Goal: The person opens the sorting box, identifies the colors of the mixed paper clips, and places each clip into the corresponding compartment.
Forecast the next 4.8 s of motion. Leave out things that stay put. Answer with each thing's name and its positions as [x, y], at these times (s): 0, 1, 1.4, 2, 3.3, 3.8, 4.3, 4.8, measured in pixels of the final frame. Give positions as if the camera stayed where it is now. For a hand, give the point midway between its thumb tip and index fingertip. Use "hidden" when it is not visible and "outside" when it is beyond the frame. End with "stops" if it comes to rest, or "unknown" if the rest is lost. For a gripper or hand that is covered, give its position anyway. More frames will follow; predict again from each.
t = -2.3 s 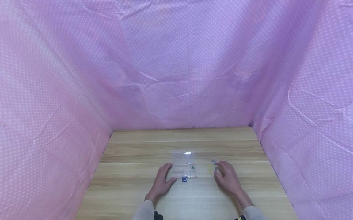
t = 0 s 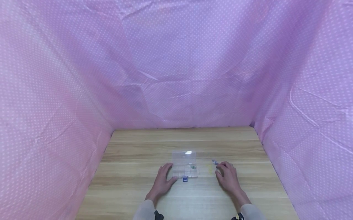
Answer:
blue paper clip: [217, 169] [217, 169] [217, 169] [217, 169] [214, 166] [211, 166] [205, 166] [199, 167]
right hand: [216, 172] [217, 171] [217, 171] [216, 171] [214, 166] [210, 167] [203, 168] [197, 169]

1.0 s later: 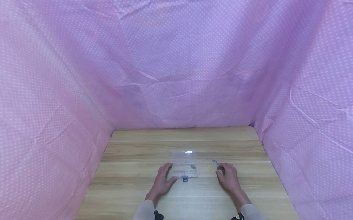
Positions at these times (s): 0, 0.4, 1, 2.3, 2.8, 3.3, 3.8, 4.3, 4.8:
blue paper clip: [217, 169] [217, 169] [217, 169] [214, 166] [211, 166] [205, 167] [199, 167] [195, 168] [194, 170]
right hand: [217, 171] [217, 171] [217, 171] [214, 167] [210, 167] [203, 168] [197, 169] [193, 171] [192, 173]

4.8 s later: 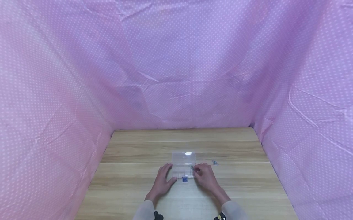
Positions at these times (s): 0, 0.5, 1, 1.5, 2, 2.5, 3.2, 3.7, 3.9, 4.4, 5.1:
right hand: [192, 173] [192, 174] [191, 174] [191, 174] [193, 172] [199, 171] [210, 169] [215, 168] stops

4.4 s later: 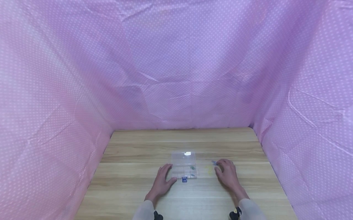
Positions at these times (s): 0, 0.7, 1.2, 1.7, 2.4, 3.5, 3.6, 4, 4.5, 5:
blue paper clip: [215, 164] [215, 164] [216, 164] [216, 165] [216, 165] [215, 161] [214, 161] [212, 161] [206, 162] [201, 164]
right hand: [216, 168] [215, 168] [215, 168] [215, 168] [215, 167] [215, 164] [214, 164] [211, 164] [205, 165] [200, 167]

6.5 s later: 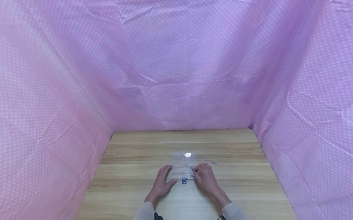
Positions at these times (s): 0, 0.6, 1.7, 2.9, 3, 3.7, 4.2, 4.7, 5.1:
right hand: [193, 175] [192, 176] [191, 175] [197, 170] [199, 170] [209, 168] [213, 167] stops

